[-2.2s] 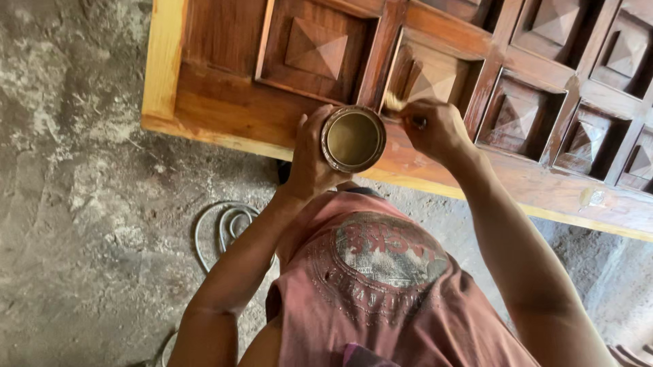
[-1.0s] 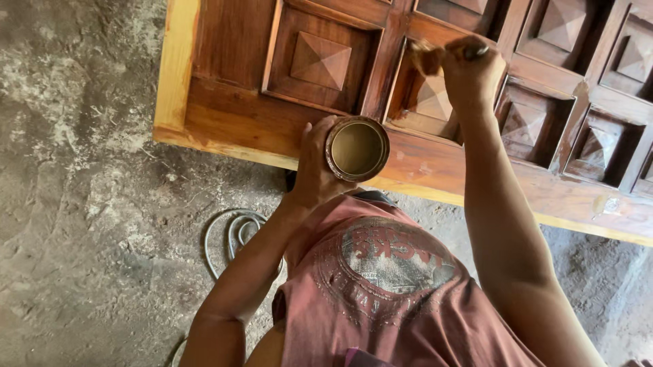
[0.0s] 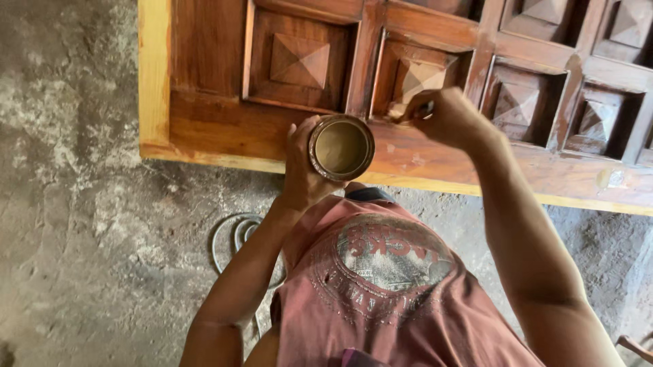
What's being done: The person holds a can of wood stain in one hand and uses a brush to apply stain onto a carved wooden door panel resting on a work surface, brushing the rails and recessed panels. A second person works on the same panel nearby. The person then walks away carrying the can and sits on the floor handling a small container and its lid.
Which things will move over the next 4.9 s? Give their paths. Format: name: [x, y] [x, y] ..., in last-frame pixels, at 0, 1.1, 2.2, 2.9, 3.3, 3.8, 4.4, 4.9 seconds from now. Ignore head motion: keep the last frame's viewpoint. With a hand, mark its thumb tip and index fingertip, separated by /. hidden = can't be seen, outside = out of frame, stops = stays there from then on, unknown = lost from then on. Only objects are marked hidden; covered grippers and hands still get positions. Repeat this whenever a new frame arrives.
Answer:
small paintbrush: [411, 112] [450, 120] [433, 74] [446, 108] [456, 111] [456, 85] [427, 47] [433, 40]
right hand: [403, 116]/[399, 113] [428, 115]/[428, 113] [423, 71]/[422, 71] [450, 93]/[448, 88] [448, 89]/[449, 91] [434, 88]/[441, 84] [411, 44]/[413, 39] [433, 40]/[437, 23]

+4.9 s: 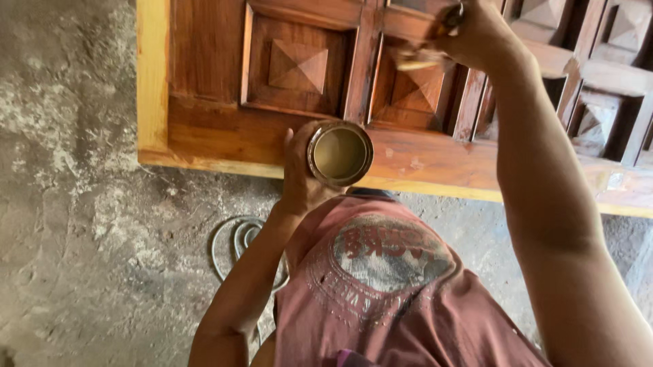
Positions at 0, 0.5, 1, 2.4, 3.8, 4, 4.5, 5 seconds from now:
small paintbrush: [434, 46] [396, 87] [419, 33] [384, 14] [409, 143] [462, 148] [403, 110] [396, 161]
right hand: [433, 46]/[437, 29] [380, 66]/[392, 71] [402, 14]/[402, 19] [360, 35]/[370, 33] [412, 151]/[421, 150] [439, 140]/[447, 148] [406, 108]/[414, 112] [417, 159]/[419, 161]

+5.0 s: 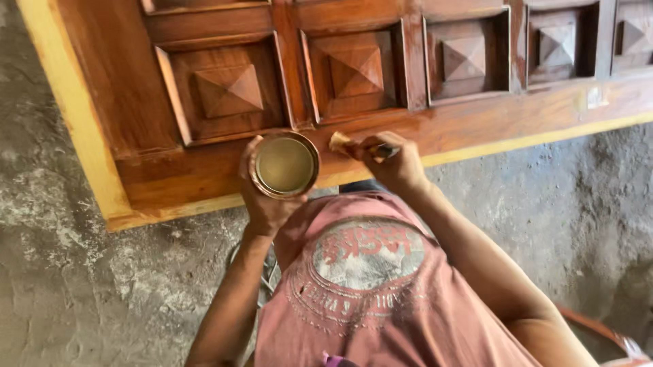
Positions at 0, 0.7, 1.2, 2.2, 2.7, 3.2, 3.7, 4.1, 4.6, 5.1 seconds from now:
orange can of wood stain: [285, 164] [243, 188] [260, 213] [298, 279] [307, 271] [297, 288] [294, 294] [264, 307] [158, 337] [143, 350]
small paintbrush: [360, 148] [403, 131] [427, 117] [349, 42] [305, 1] outside [294, 95] [378, 93] [265, 160] [314, 149]
left hand: [316, 189]/[253, 144] [278, 206]/[209, 177] [294, 219]/[223, 210] [329, 272]/[261, 298] [340, 262]/[272, 293] [328, 273]/[269, 315] [324, 276]/[264, 322] [295, 289]/[230, 338] [204, 315]/outside [182, 330]/outside
right hand: [379, 139]/[381, 140] [401, 131]/[403, 129] [423, 105]/[427, 110] [347, 63]/[334, 49] [299, 1]/outside outside [291, 103]/[291, 100] [371, 97]/[368, 89] [258, 166]/[259, 157] [308, 155]/[309, 148]

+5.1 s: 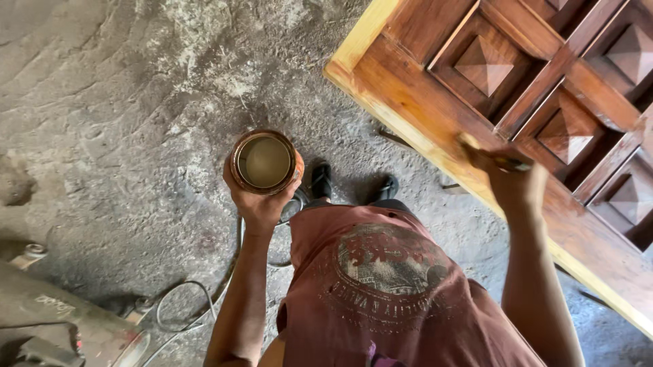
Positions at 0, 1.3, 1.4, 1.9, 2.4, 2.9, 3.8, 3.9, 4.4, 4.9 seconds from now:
orange can of wood stain: [266, 162] [337, 132] [361, 139] [457, 189] [544, 205] [609, 221] [603, 217] [614, 236] [607, 280] [607, 299]
small paintbrush: [490, 157] [519, 327] [507, 333] [590, 334] [553, 348] outside outside [606, 366] [620, 354] [618, 351]
left hand: [296, 178]/[237, 152] [348, 159]/[315, 107] [370, 165]/[342, 110] [460, 213]/[445, 158] [535, 231]/[551, 173] [585, 246]/[630, 195] [587, 242]/[619, 190] [607, 258]/[628, 207] [603, 300]/[610, 256] [607, 320]/[606, 275]
right hand: [481, 156]/[485, 153] [524, 324]/[526, 325] [512, 329]/[515, 331] [583, 330]/[590, 332] [549, 345]/[556, 347] outside [598, 366]/[601, 366] [608, 358]/[609, 359] [614, 334]/[610, 330] [608, 335]/[604, 328]

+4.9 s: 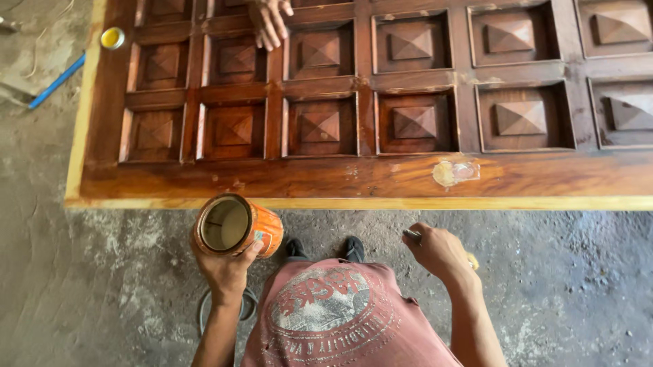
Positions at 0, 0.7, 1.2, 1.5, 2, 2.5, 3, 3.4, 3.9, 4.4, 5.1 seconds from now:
orange can of wood stain: [238, 226] [179, 312] outside outside outside outside outside outside outside outside outside
small paintbrush: [434, 245] [387, 266] [311, 274] [239, 271] [166, 269] outside outside outside outside outside outside
left hand: [258, 240]/[213, 212] [205, 323]/[154, 310] outside outside outside outside outside outside outside outside outside
right hand: [405, 237]/[412, 232] [357, 264]/[368, 253] [284, 281]/[294, 267] [232, 285]/[236, 268] [167, 280]/[176, 268] outside outside outside outside outside outside

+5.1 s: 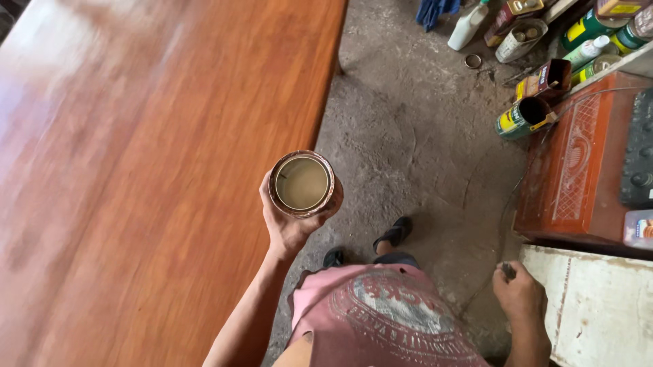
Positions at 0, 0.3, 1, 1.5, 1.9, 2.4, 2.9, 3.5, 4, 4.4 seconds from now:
orange can of wood stain: [303, 185] [364, 139] [483, 63] [549, 11] outside outside outside outside outside outside
small paintbrush: [508, 272] [527, 209] [584, 240] [602, 214] [594, 188] [612, 55] [603, 5] [525, 13] [514, 33] [513, 36]
left hand: [333, 203]/[278, 170] [390, 159]/[334, 125] [493, 92]/[463, 42] [542, 37]/outside [549, 0]/outside outside outside outside outside outside
right hand: [498, 268]/[503, 266] [523, 206]/[526, 207] [576, 229]/[577, 239] [601, 211]/[604, 215] [594, 187]/[597, 190] [609, 57]/[617, 56] [605, 5]/[609, 9] [529, 10]/[528, 16] [516, 31]/[515, 35] [517, 35]/[514, 39]

